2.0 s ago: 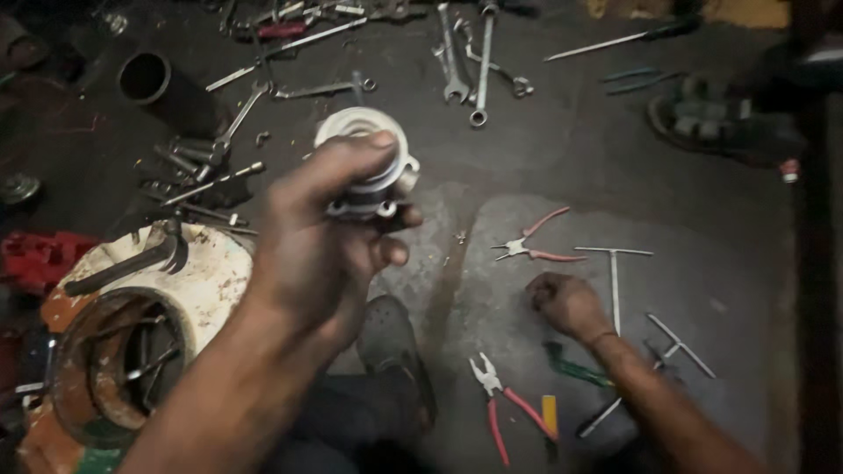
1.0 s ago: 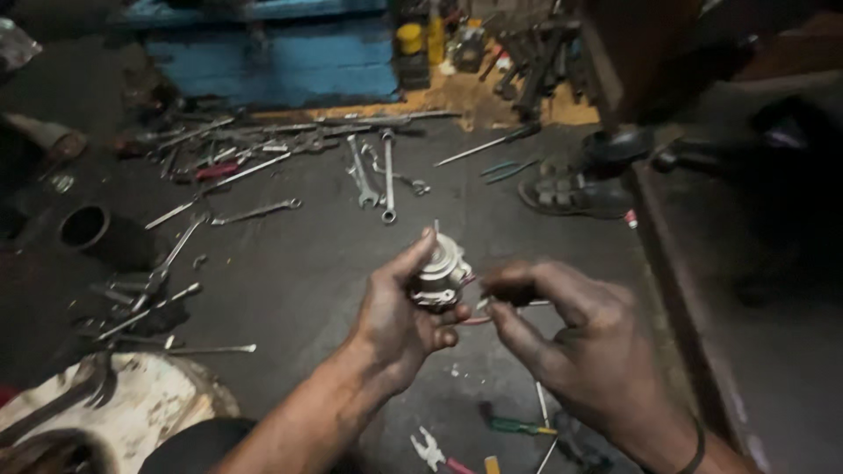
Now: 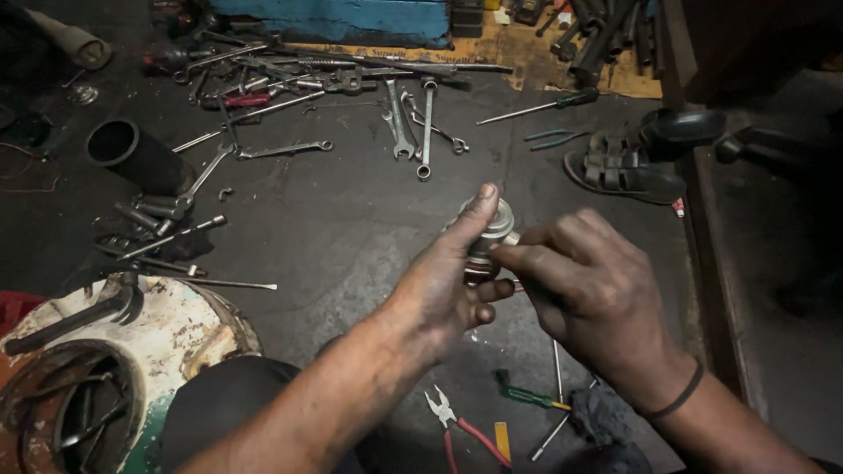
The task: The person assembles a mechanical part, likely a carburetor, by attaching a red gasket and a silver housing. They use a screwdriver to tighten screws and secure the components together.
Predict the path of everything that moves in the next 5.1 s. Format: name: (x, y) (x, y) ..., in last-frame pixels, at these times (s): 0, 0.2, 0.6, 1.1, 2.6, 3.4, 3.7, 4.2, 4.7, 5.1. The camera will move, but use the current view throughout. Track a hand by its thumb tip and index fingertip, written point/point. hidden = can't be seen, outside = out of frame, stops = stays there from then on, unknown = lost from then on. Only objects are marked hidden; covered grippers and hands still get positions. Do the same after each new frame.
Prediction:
silver pump housing with red gasket: (485, 237) (483, 238) (472, 225) (478, 217) (478, 234) (420, 225) (422, 226) (423, 225) (414, 224) (368, 210)
green screwdriver handle: (528, 396) (528, 396) (528, 396) (528, 396) (528, 396) (532, 352) (646, 245) (640, 254) (467, 325) (439, 313)
yellow screwdriver shaft: (562, 406) (562, 406) (562, 406) (562, 406) (562, 406) (575, 331) (580, 305) (586, 320) (595, 340) (604, 361)
left hand: (481, 191)/(506, 238) (475, 185)/(507, 235) (437, 186)/(505, 224) (432, 181)/(502, 222) (468, 198)/(498, 237) (398, 189)/(440, 228) (402, 185)/(442, 229) (405, 193)/(445, 235) (386, 198)/(446, 224) (330, 183)/(399, 212)
right hand: (527, 275)/(499, 246) (536, 268)/(490, 242) (526, 269)/(487, 236) (526, 252)/(496, 225) (498, 269)/(514, 255) (533, 373)/(542, 358) (624, 270)/(614, 275) (617, 288)/(625, 271) (510, 355)/(496, 316) (511, 353)/(530, 347)

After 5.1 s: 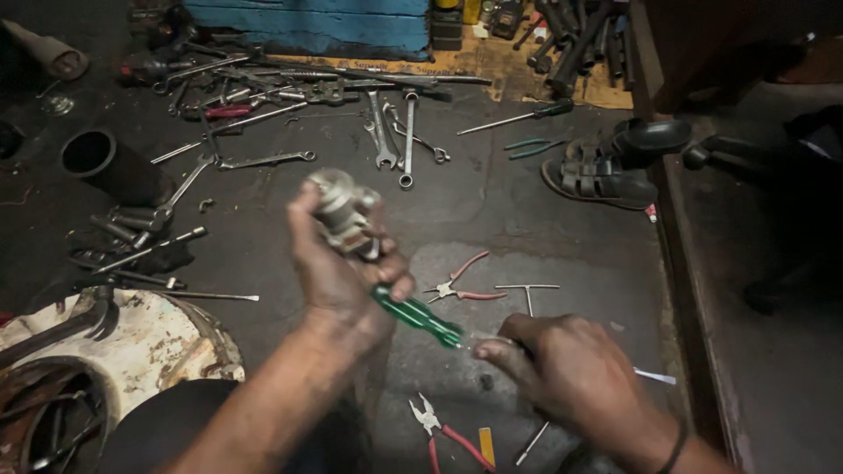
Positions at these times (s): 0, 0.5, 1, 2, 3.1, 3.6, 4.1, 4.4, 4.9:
silver pump housing with red gasket: (345, 213) (263, 190) (269, 193) (253, 197) (305, 174) (334, 181) (397, 194) (410, 189) (401, 177)
green screwdriver handle: (418, 316) (363, 275) (366, 280) (357, 280) hidden (418, 275) (437, 292) (618, 255) (609, 282)
yellow screwdriver shaft: (580, 361) (565, 279) (530, 289) (482, 328) hidden (485, 311) (498, 280) (506, 262) (519, 233)
left hand: (306, 186)/(376, 215) (203, 173)/(289, 190) (209, 174)/(297, 192) (189, 178)/(283, 197) (263, 137)/(342, 160) (283, 149)/(351, 175) (361, 166)/(429, 190) (400, 172)/(414, 177) (408, 174)/(410, 172)
right hand: (489, 355)/(509, 349) (653, 245)/(604, 257) (613, 271)/(567, 275) (550, 361)/(526, 335) unknown

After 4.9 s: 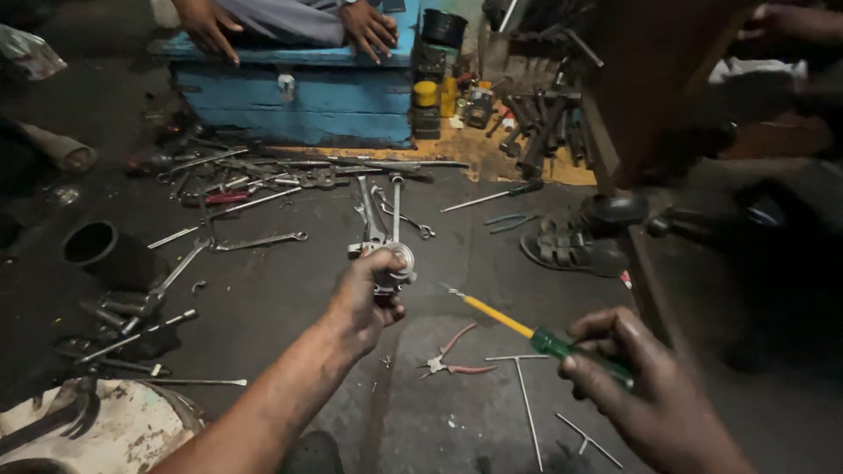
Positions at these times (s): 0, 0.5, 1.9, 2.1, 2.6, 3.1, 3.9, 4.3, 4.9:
silver pump housing with red gasket: (390, 266) (393, 270) (427, 296) (420, 289) (415, 286) (412, 284) stops
green screwdriver handle: (580, 358) (566, 355) (596, 365) (602, 359) (598, 349) (597, 346) (581, 345) (574, 325) (576, 331)
yellow screwdriver shaft: (497, 315) (477, 320) (492, 345) (497, 332) (499, 328) (499, 325) (486, 325) (482, 317) (480, 317)
left hand: (396, 263)/(398, 261) (402, 272)/(401, 264) (433, 291)/(436, 300) (424, 283)/(424, 293) stops
right hand: (574, 366)/(580, 341) (553, 370)/(550, 340) (580, 385)/(570, 355) (591, 379)/(591, 345) (587, 371)/(581, 340) (580, 365)/(585, 337) (584, 367)/(588, 327) (587, 348)/(588, 315) (579, 352)/(613, 329)

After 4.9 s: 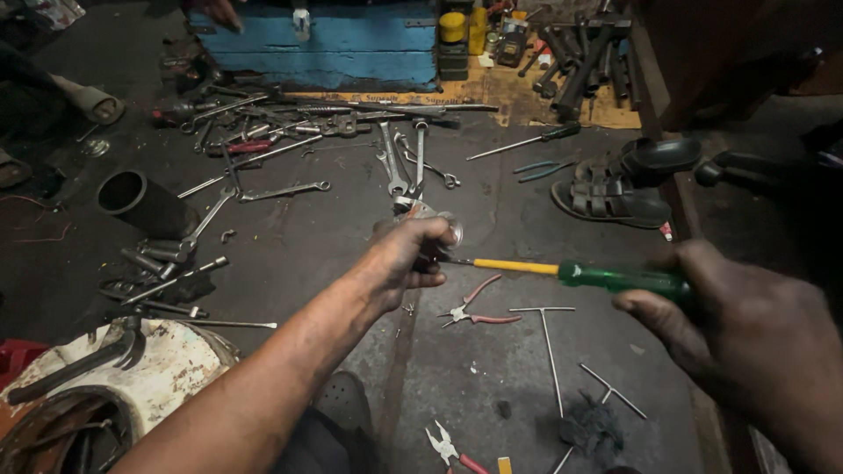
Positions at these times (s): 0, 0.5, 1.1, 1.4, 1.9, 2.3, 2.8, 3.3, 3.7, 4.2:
silver pump housing with red gasket: (433, 232) (435, 231) (433, 231) (424, 227) (420, 226) (416, 225) (414, 215) (420, 219) (414, 226) (413, 225)
green screwdriver handle: (623, 282) (629, 272) (625, 271) (618, 266) (610, 273) (607, 295) (587, 319) (584, 333) (650, 305) (638, 314)
yellow screwdriver shaft: (514, 266) (517, 264) (516, 263) (507, 258) (504, 263) (501, 274) (502, 286) (510, 299) (550, 243) (536, 253)
left hand: (449, 235)/(449, 235) (452, 233)/(449, 235) (449, 235)/(446, 237) (442, 233)/(438, 237) (437, 231)/(434, 236) (436, 230)/(434, 230) (439, 245)/(416, 211) (430, 251)/(410, 189) (395, 230)/(432, 206) (404, 208)/(429, 207)
right hand: (626, 304)/(667, 279) (652, 274)/(670, 252) (643, 276)/(655, 245) (636, 289)/(665, 253) (610, 299)/(648, 270) (595, 312)/(615, 272) (598, 319)/(604, 323) (582, 333)/(587, 331) (627, 318)/(632, 263) (618, 329)/(618, 270)

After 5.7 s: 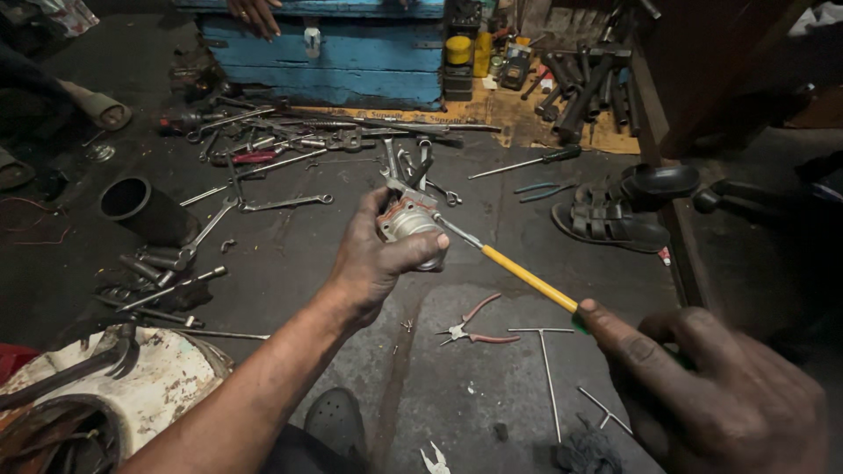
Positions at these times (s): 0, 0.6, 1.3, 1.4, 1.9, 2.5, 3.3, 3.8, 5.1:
green screwdriver handle: (632, 346) (602, 340) (607, 361) (614, 348) (605, 355) (607, 353) (607, 344) (602, 344) (586, 351)
yellow screwdriver shaft: (527, 276) (529, 285) (522, 289) (527, 283) (523, 287) (523, 286) (524, 281) (527, 283) (521, 298)
left hand: (441, 240)/(403, 191) (452, 258)/(397, 182) (457, 253)/(391, 172) (456, 252)/(389, 173) (457, 252)/(386, 171) (456, 252)/(384, 174) (456, 250)/(384, 174) (457, 252)/(386, 174) (462, 256)/(398, 183)
right hand: (622, 371)/(596, 313) (602, 345)/(607, 319) (587, 359)/(612, 329) (593, 359)/(617, 331) (595, 361)/(619, 334) (583, 363)/(613, 331) (597, 356)/(620, 324) (592, 354)/(606, 325) (576, 362)/(574, 333)

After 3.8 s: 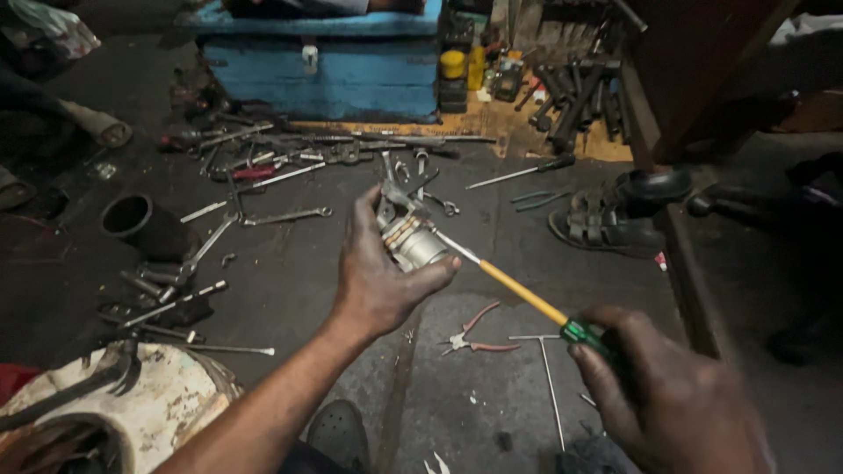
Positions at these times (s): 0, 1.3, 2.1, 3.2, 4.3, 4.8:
silver pump housing with red gasket: (411, 238) (414, 239) (390, 238) (196, 302) (285, 281) (461, 345)
green screwdriver handle: (595, 349) (580, 356) (591, 377) hidden hidden (656, 454)
yellow screwdriver shaft: (522, 291) (516, 305) (516, 311) (406, 358) (496, 353) (658, 305)
left hand: (453, 262)/(383, 187) (457, 265)/(395, 196) (433, 260)/(376, 204) (168, 271)/(204, 273) (291, 304)/(292, 254) (480, 378)/(460, 304)
right hand: (586, 360)/(599, 331) (570, 367)/(568, 339) (576, 359)/(557, 349) (400, 379)/(411, 370) (499, 381)/(490, 372) (599, 346)/(593, 332)

